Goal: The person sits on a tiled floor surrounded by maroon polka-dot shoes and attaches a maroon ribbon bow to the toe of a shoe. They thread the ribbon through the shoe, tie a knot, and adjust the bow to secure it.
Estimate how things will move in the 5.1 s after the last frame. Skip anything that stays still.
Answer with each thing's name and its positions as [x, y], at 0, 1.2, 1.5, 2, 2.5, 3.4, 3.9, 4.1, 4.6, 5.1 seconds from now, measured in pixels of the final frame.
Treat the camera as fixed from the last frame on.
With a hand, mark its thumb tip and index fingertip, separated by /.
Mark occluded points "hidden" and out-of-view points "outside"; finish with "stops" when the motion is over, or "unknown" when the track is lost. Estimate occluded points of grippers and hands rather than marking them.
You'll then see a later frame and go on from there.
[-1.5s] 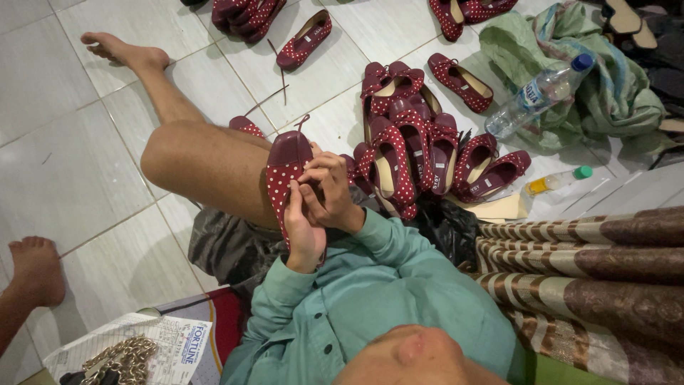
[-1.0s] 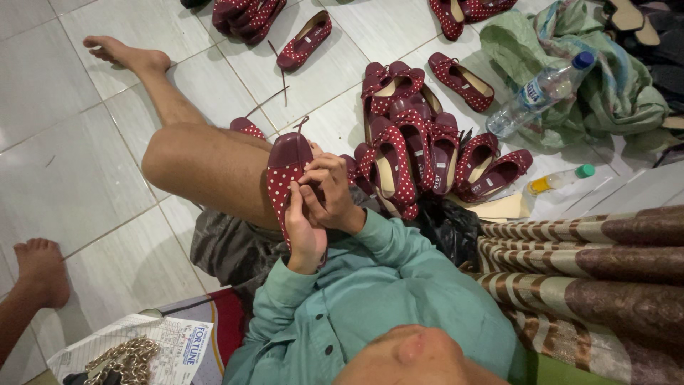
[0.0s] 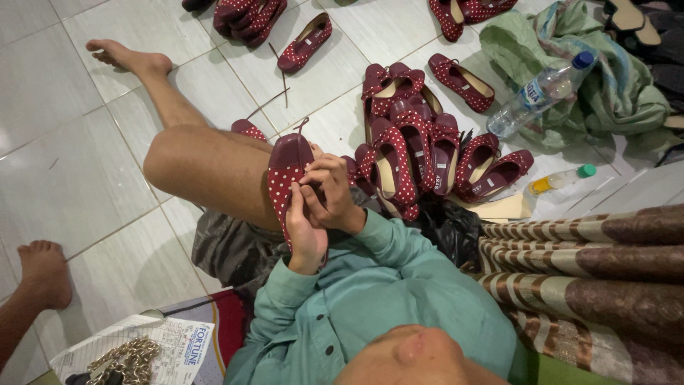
maroon polka-dot flat shoe: [294, 194] [294, 196] [300, 202] [300, 204] [304, 211] [303, 233] [283, 234] [280, 236] [276, 240] [273, 236]
thin maroon ribbon: [301, 132] [305, 136] [306, 140] [313, 140] [316, 148] [318, 163] [296, 147] [276, 129] [271, 167] [311, 181]
left hand: [291, 188]/[311, 176] [327, 229]/[305, 195] [301, 198]/[304, 179] [304, 189]/[305, 175] [307, 186]/[314, 176] [310, 203]/[309, 194] [279, 202]/[277, 195] [275, 205]/[272, 197] [272, 199]/[269, 194] [276, 198]/[269, 191]
right hand: [303, 186]/[306, 177] [305, 183]/[313, 175] [309, 181]/[313, 175] [311, 181]/[313, 183] [326, 148]/[307, 146] [342, 162]/[349, 158] [299, 152]/[290, 157] [281, 143]/[276, 142] [270, 142]/[265, 142] [373, 170]/[357, 163]

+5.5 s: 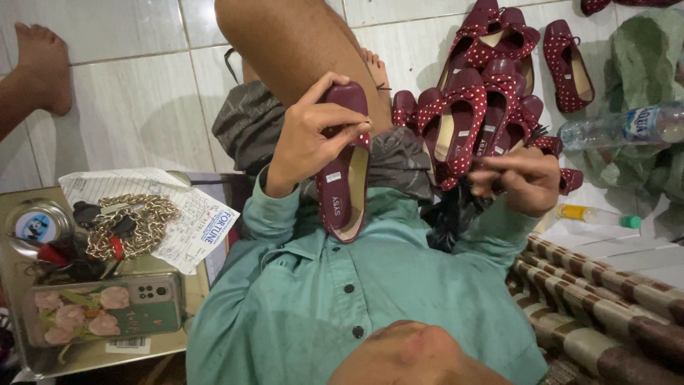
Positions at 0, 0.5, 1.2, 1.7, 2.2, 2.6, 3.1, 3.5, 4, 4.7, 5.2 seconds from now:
maroon polka-dot flat shoe: [343, 164] [342, 164] [338, 167] [338, 167] [337, 168] [337, 169] [345, 169] [348, 175] [366, 181] [377, 178] [373, 177]
thin maroon ribbon: [419, 144] [415, 126] [390, 137] [386, 153] [378, 150] [379, 142] [380, 141] [375, 143] [430, 139] [427, 132] [422, 132]
left hand: [365, 130]/[364, 118] [362, 128]/[362, 118] [362, 131]/[363, 119] [365, 136]/[362, 122] [365, 135]/[361, 121] [361, 135]/[362, 120] [365, 133]/[368, 118] [359, 134]/[363, 119] [395, 130]/[395, 119] [410, 121]/[410, 110] [417, 122]/[404, 111]
right hand: [512, 171]/[490, 156] [516, 123]/[515, 98] [372, 154]/[367, 148] [366, 166]/[361, 162] [361, 159]/[354, 156] [358, 146]/[354, 142] [357, 148]/[358, 143] [355, 150]/[360, 143] [404, 149]/[412, 139] [406, 144]/[425, 127] [396, 146]/[412, 133]

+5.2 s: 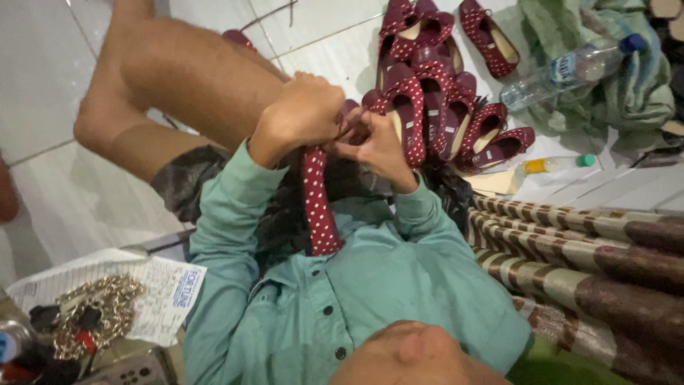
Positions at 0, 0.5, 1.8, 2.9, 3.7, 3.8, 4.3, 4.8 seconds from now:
maroon polka-dot flat shoe: [318, 184] [308, 190] [304, 190] [307, 186] [291, 181] [291, 182] [287, 180] [285, 180]
thin maroon ribbon: [351, 128] [340, 137] [331, 161] [323, 133] [335, 131] [329, 136] [315, 159] [332, 150]
left hand: [343, 120]/[328, 113] [332, 143]/[331, 131] [322, 154]/[325, 143] [312, 135]/[308, 126] [292, 130]/[289, 123] [292, 131]/[289, 124] [286, 128]/[280, 128] [285, 138]/[274, 118]
right hand: [330, 148]/[341, 132] [317, 158]/[317, 150] [313, 161]/[315, 147] [372, 135]/[342, 131] [309, 146]/[309, 139] [310, 147]/[312, 141] [325, 165]/[330, 160] [324, 164]/[322, 147]

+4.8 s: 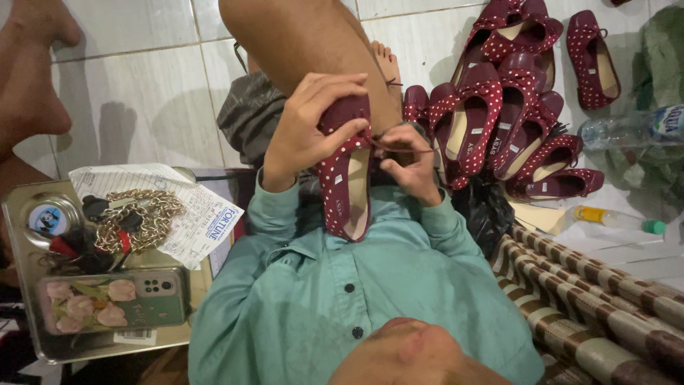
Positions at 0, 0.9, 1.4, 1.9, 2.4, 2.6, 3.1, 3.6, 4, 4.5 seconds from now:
thin maroon ribbon: [393, 150] [375, 128] [389, 125] [385, 128] [388, 140] [393, 136] [391, 136] [388, 137] [387, 128] [386, 133]
left hand: [359, 125]/[356, 103] [348, 131]/[364, 116] [352, 125]/[355, 114] [355, 141]/[351, 129] [351, 135]/[342, 129] [352, 132]/[344, 120] [348, 124]/[349, 113] [338, 115]/[340, 112] [342, 117]/[339, 99] [346, 130]/[343, 112]
right hand: [381, 161]/[385, 144] [377, 133]/[376, 130] [374, 129]/[376, 130] [376, 129]/[375, 140] [369, 139]/[372, 144] [372, 136]/[378, 144] [374, 137]/[382, 146] [372, 139]/[379, 146] [431, 110]/[415, 106] [442, 107]/[432, 88]

